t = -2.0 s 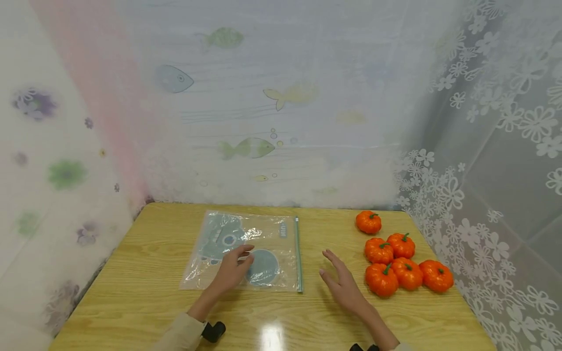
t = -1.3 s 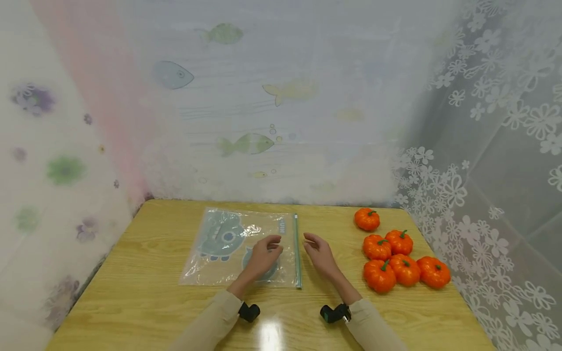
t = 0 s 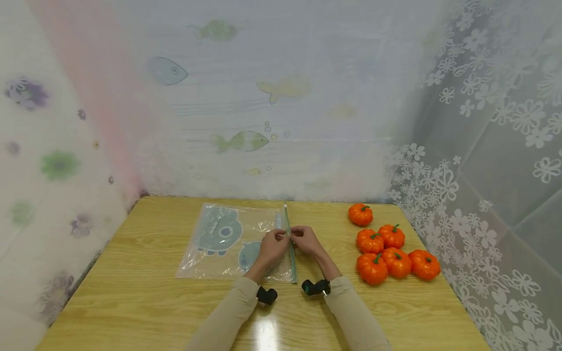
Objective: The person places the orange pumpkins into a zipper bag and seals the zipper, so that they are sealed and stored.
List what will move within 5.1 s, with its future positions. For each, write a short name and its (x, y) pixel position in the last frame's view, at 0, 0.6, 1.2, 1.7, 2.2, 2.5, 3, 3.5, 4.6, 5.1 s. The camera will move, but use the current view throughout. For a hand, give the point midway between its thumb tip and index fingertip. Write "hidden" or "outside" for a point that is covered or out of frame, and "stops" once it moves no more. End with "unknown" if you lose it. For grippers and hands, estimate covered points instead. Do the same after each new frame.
left hand: (286, 234) (282, 233) (278, 227) (274, 225) (268, 222) (264, 221) (249, 219) (231, 217) (237, 222) (250, 228)
right hand: (287, 233) (283, 234) (279, 229) (275, 229) (273, 228) (275, 229) (281, 233) (285, 234) (283, 236) (280, 237)

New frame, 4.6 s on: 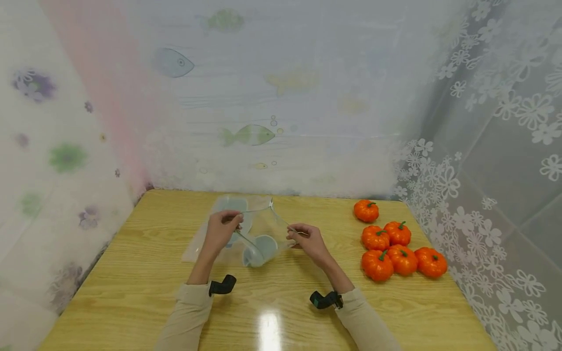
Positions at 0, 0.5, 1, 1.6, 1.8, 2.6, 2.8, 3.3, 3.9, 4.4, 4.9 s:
small orange pumpkin: (377, 265) (377, 265) (377, 265) (377, 265) (377, 265) (377, 265) (377, 265) (378, 265) (362, 265) stops
left hand: (241, 215) (253, 221) stops
right hand: (286, 230) (284, 232) (291, 235) (310, 247) (317, 252) (367, 249) (376, 255) (378, 266) (368, 264) (363, 260) (359, 259)

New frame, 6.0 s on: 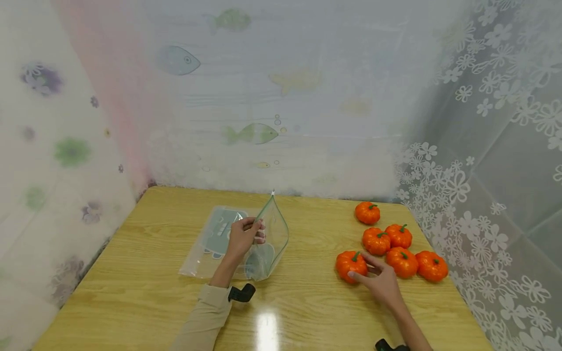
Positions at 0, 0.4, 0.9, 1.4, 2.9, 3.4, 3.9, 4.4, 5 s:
small orange pumpkin: (351, 267) (337, 268) (322, 265) (305, 247) (288, 237) (286, 238) (282, 241) (280, 242) (276, 243)
left hand: (261, 221) (261, 221) (263, 222) (265, 224) (271, 227) stops
right hand: (353, 261) (341, 263) (326, 261) (310, 246) (287, 234) (285, 236) (278, 239) stops

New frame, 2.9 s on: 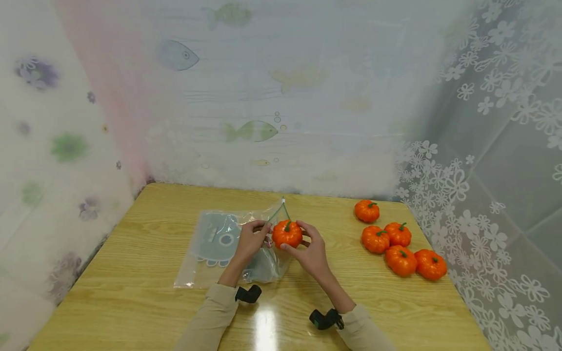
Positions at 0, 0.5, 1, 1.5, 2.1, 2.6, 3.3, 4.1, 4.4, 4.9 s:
small orange pumpkin: (287, 236) (286, 237) (281, 240) (279, 240) (275, 241) stops
right hand: (287, 232) (284, 235) (277, 237) (277, 238) (275, 239) (273, 240) (271, 236) (306, 236) (321, 238) (354, 229)

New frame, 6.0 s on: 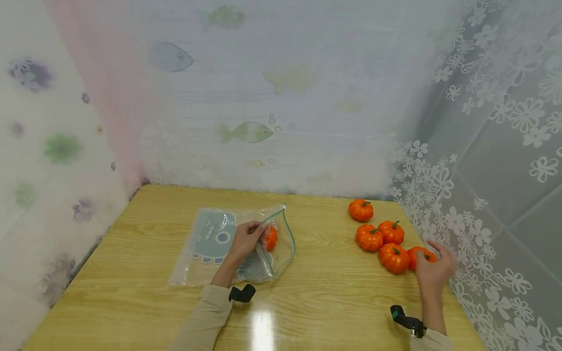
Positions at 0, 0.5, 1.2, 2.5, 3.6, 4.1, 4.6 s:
small orange pumpkin: (421, 260) (422, 260) (423, 262) (365, 244) (315, 254) (295, 255) (282, 255)
right hand: (423, 246) (427, 257) (426, 258) (364, 244) (317, 253) (297, 253) (283, 253)

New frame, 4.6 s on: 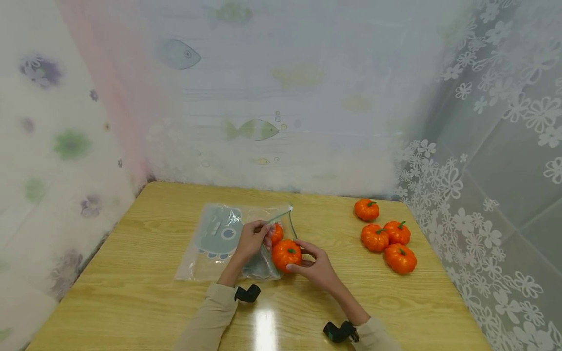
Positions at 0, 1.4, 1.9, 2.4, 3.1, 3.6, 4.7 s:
small orange pumpkin: (286, 254) (279, 240) (275, 235) (280, 232) (277, 233) (278, 229) (271, 230)
right hand: (288, 252) (279, 238) (275, 232) (280, 229) (277, 229) (277, 227) (268, 227)

